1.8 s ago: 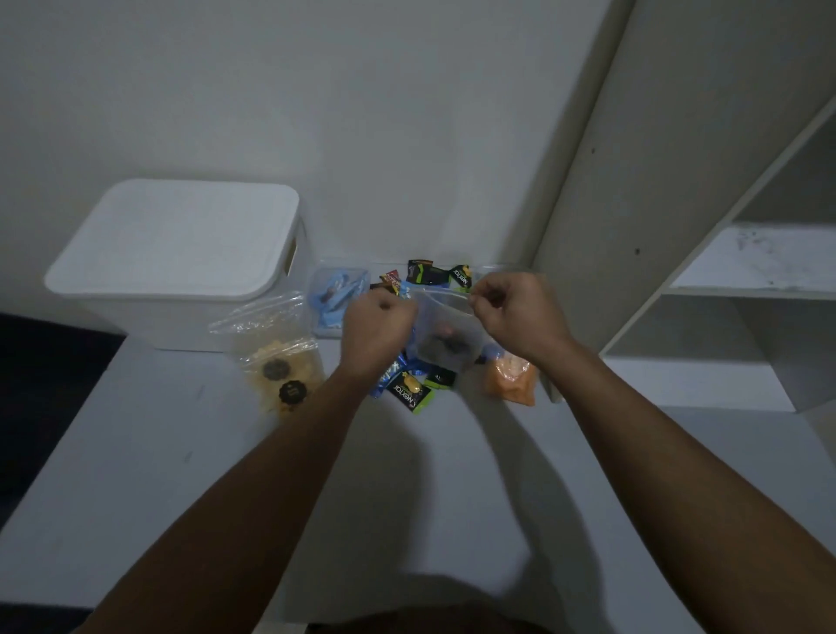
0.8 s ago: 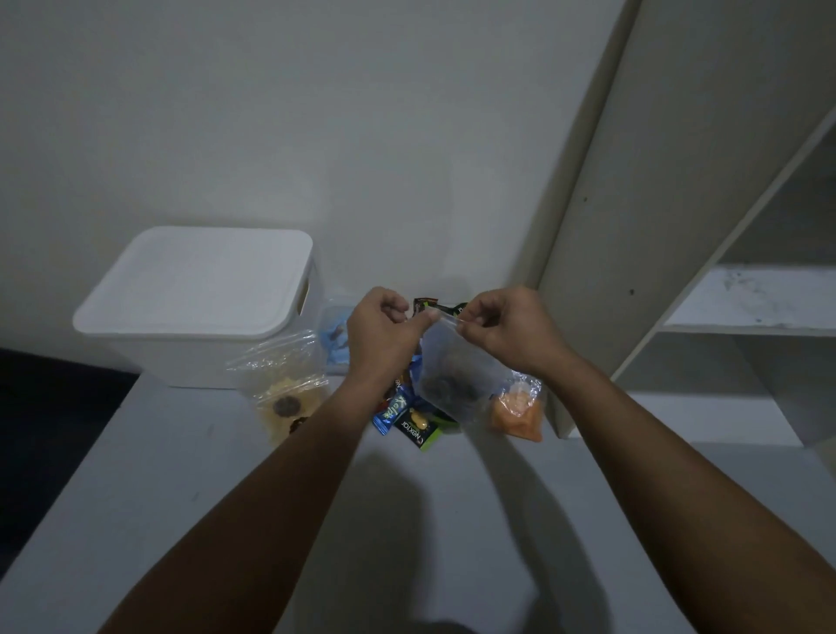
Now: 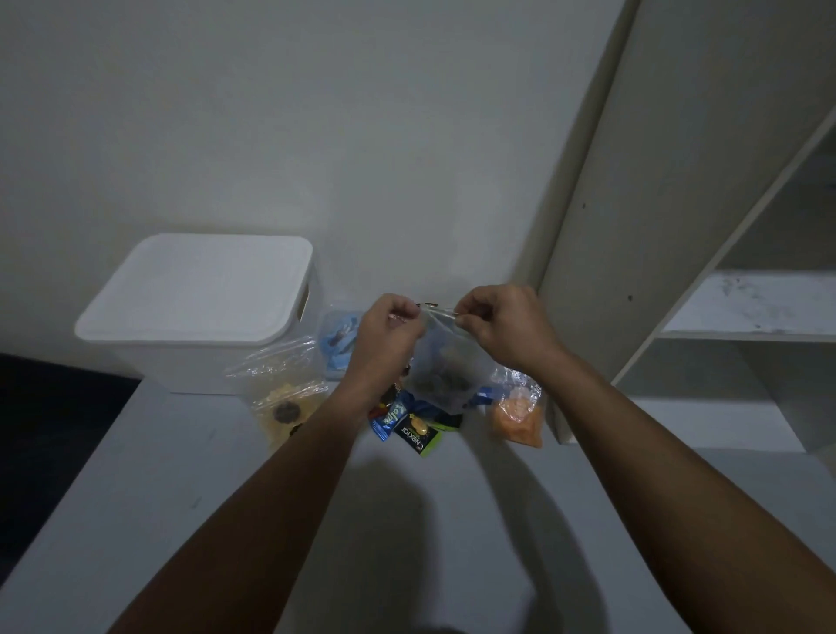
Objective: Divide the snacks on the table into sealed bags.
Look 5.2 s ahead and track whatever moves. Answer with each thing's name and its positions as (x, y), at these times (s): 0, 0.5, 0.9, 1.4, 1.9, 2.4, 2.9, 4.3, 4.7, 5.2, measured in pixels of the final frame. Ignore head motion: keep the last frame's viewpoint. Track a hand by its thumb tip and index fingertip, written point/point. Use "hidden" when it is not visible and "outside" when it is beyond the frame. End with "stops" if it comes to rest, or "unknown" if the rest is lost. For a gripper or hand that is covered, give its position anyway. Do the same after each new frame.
zip bag of dark snacks: (447, 363) (444, 367) (452, 357) (447, 369) (431, 360) (385, 371) (319, 434) (330, 442) stops
zip bag of orange snacks: (517, 410) (517, 410) (517, 410) (517, 410) (517, 410) (517, 410) (517, 410) (512, 392) (496, 381) (475, 435)
left hand: (421, 329)/(421, 318) (422, 312)/(425, 312) (441, 315)/(441, 312) (448, 314)/(444, 312) (419, 312)/(416, 306) (362, 340)/(357, 334) (288, 418)/(285, 417) (476, 401)/(473, 403) (479, 379)/(480, 397) (473, 417)/(475, 422)
right hand: (459, 315)/(457, 313) (456, 327)/(454, 305) (463, 318)/(467, 288) (454, 315)/(469, 276) (468, 319)/(474, 279) (427, 327)/(426, 316) (351, 374)/(346, 374) (519, 372)/(516, 355) (505, 396)/(510, 388) (480, 429)/(487, 429)

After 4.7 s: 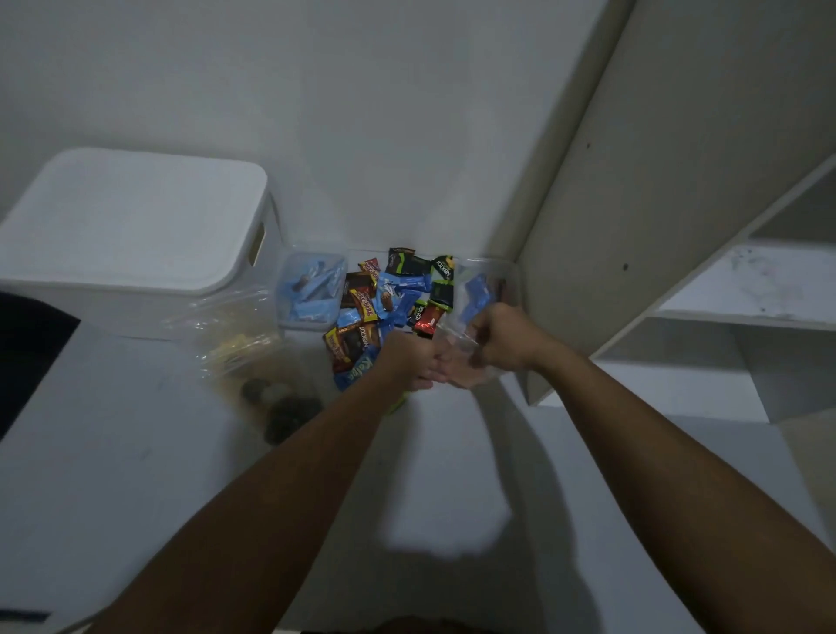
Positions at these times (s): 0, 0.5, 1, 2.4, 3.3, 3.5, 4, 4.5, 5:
zip bag of orange snacks: (461, 362) (439, 416) (419, 377) (379, 309) (379, 304) (392, 308) (393, 305) (388, 307) (396, 290)
left hand: (450, 343)/(449, 364) (439, 385)/(441, 389) (420, 349)/(414, 364) (402, 245)/(403, 242) (412, 247)/(408, 243) (416, 253)/(412, 248) (396, 247)/(391, 244) (395, 248)/(392, 243) (370, 212)/(350, 241)
right hand: (477, 363)/(482, 355) (446, 397)/(453, 398) (460, 333)/(455, 341) (424, 253)/(424, 255) (439, 251)/(437, 251) (452, 252)/(449, 254) (441, 252)/(439, 252) (425, 255)/(425, 252) (433, 244)/(437, 234)

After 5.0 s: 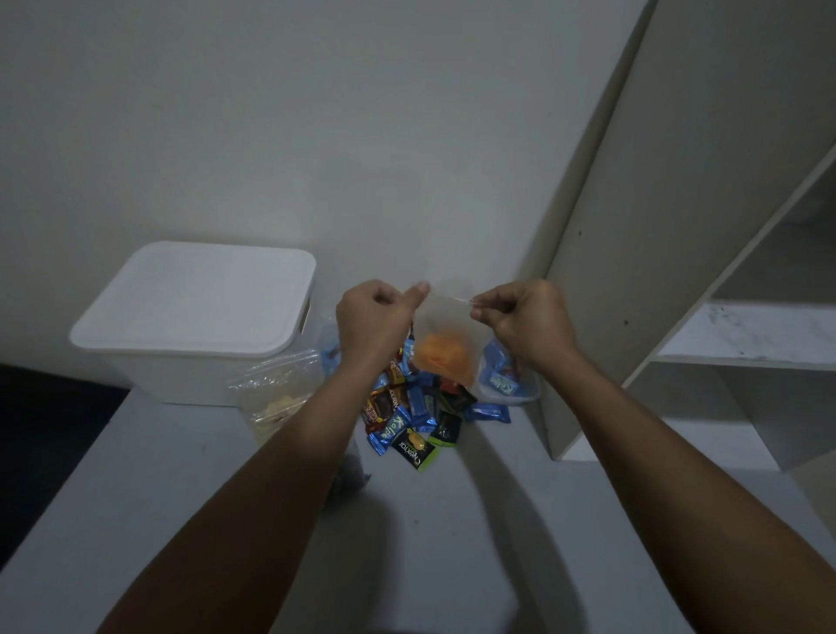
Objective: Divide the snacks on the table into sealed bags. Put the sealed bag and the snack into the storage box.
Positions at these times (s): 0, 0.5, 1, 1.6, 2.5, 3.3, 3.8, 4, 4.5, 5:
zip bag of orange snacks: (445, 344) (436, 359) (429, 371) (380, 454) (351, 485) stops
white storage box lid: (200, 297) (200, 297) (200, 297) (200, 297) (200, 297) (198, 292) (167, 267) (150, 277) (52, 400) (101, 516)
left hand: (424, 284)/(406, 307) (436, 309)/(439, 319) (409, 323)/(423, 334) (339, 445)/(340, 449) (179, 320)/(168, 323) (99, 328)/(81, 329) (44, 297)/(43, 305) (23, 309)/(22, 322) outside outside
right hand: (472, 308)/(474, 300) (451, 327)/(455, 316) (453, 325)/(454, 342) (397, 425)/(395, 424) (299, 323)/(301, 317) (278, 320)/(293, 310) (255, 295)/(275, 280) (246, 306)/(269, 281) (167, 427)/(199, 384) (180, 554)/(219, 504)

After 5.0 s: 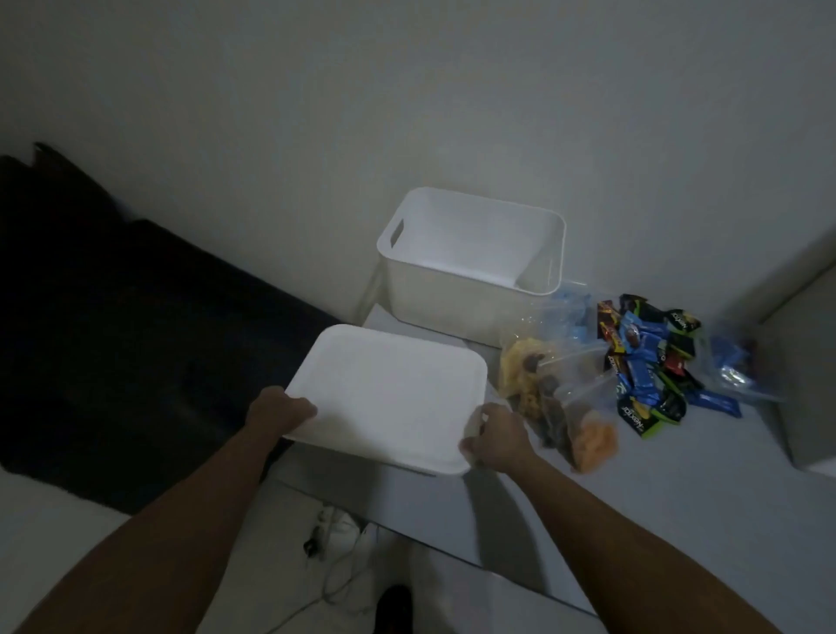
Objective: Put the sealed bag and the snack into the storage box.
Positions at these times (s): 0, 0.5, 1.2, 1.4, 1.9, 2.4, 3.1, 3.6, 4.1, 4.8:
zip bag of dark snacks: (562, 408) (562, 408) (562, 408) (562, 408) (551, 399) (556, 381) (553, 387) (560, 388) (552, 247) (501, 260)
zip bag of orange snacks: (592, 431) (592, 431) (592, 431) (590, 429) (589, 434) (599, 423) (601, 413) (610, 401) (646, 227) (530, 251)
white storage box lid: (388, 397) (394, 404) (414, 395) stops
left hand: (315, 408)/(280, 399) (331, 411)/(307, 404) (523, 361)/(522, 340) (530, 357)/(535, 334) (539, 352)/(544, 346) (546, 349)/(540, 348) (537, 336)/(538, 325) (562, 359)/(558, 363) (559, 171)/(553, 179) (506, 231)/(506, 238)
right hand: (460, 443)/(479, 414) (471, 447)/(486, 429) (605, 365)/(602, 353) (612, 391)/(602, 372) (620, 391)/(616, 383) (631, 380)/(628, 379) (624, 371)/(622, 368) (644, 368)/(643, 364) (680, 171)/(675, 157) (536, 242)/(534, 250)

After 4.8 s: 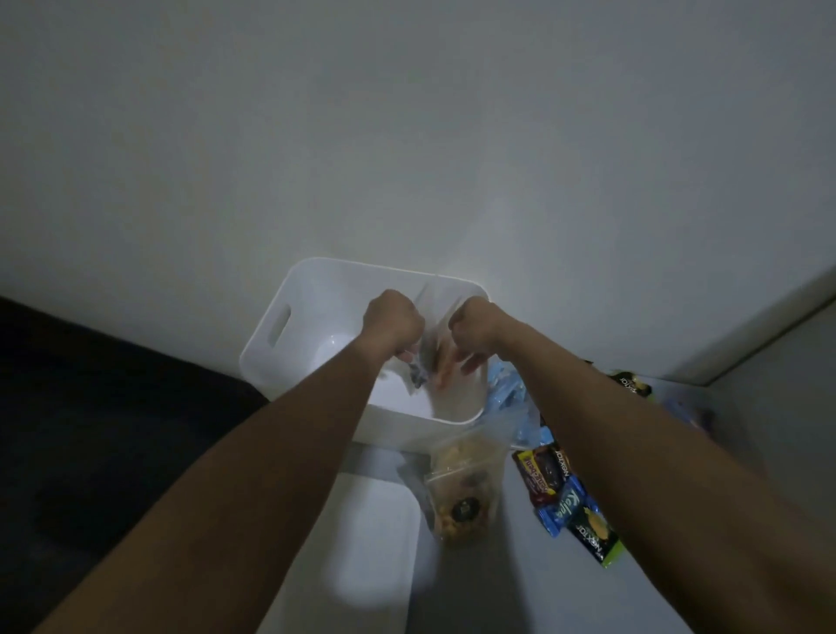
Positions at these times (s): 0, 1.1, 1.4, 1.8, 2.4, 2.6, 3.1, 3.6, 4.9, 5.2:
zip bag of dark snacks: (418, 350) (439, 382) (439, 382) hidden hidden hidden hidden hidden hidden hidden
zip bag of orange snacks: (448, 350) (466, 385) (466, 385) hidden hidden hidden hidden hidden hidden hidden
zip bag of yellow chips with black label: (468, 455) (473, 463) (484, 467) (520, 372) (442, 367) (438, 379) (444, 381) (438, 384) (433, 391) (432, 390)
zip bag of brown snacks with black label: (465, 507) (463, 509) (460, 523) (424, 417) (395, 379) (399, 387) (399, 389) (398, 392) (406, 398) (406, 397)
left hand: (416, 325)/(418, 333) (455, 506)/(436, 484) (461, 517)/(445, 496) (410, 380)/(396, 386) (385, 353)/(386, 363) (401, 380)/(394, 380) (411, 410)/(401, 406) (415, 361)/(415, 371) (433, 318)/(436, 351) (422, 318)/(416, 347)
right hand: (454, 341)/(454, 348) (502, 450)/(499, 430) (518, 460)/(521, 451) (603, 325)/(606, 322) (463, 341)/(467, 303) (447, 350)/(466, 300) (441, 364)/(457, 347) (428, 386)/(444, 368) (427, 364)/(432, 356) (427, 367)/(438, 363)

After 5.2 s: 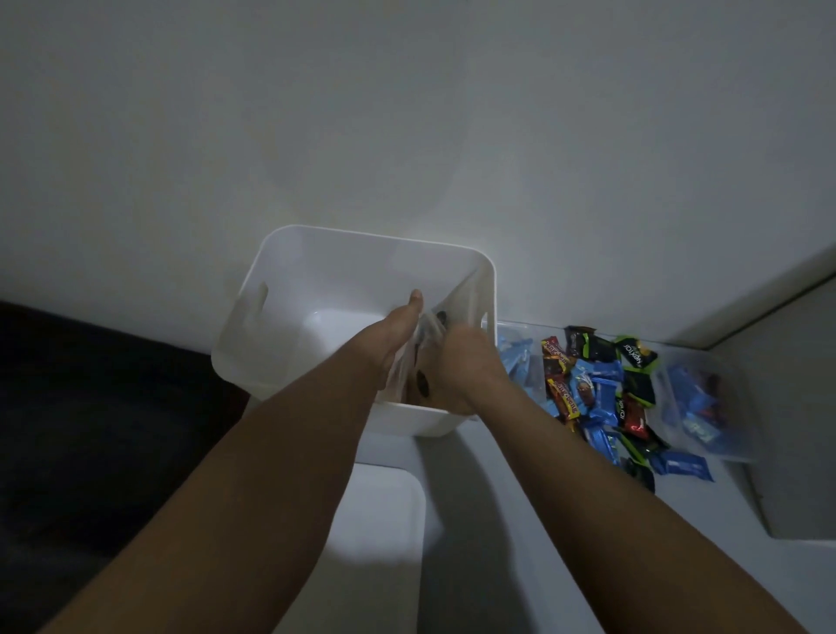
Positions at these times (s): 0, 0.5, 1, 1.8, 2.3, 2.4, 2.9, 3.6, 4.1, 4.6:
zip bag of yellow chips with black label: (434, 373) (449, 372) (460, 370) stops
zip bag of brown snacks with black label: (402, 376) (416, 373) (417, 370) (427, 371) stops
clear tub of dark blue and red snack packets: (701, 405) (701, 405) (701, 405) (701, 405) (701, 405) (701, 405) (701, 405) (710, 398) (695, 409) (606, 345)
left hand: (418, 292)/(411, 323) (417, 294)/(415, 335) (440, 264)/(417, 292) (604, 411)/(588, 418) (584, 501)/(569, 457) (589, 515)/(578, 450) (545, 448)/(533, 428) (552, 441)/(527, 410) (695, 452)/(684, 428) (585, 377)/(577, 360)
right hand: (429, 350)/(440, 343) (450, 343)/(470, 329) (526, 339)/(532, 339) (691, 449)/(684, 449) (619, 505)/(617, 431) (613, 509)/(606, 432) (595, 430)/(588, 413) (689, 417)/(705, 396) (715, 436)/(736, 430) (648, 369)/(655, 357)

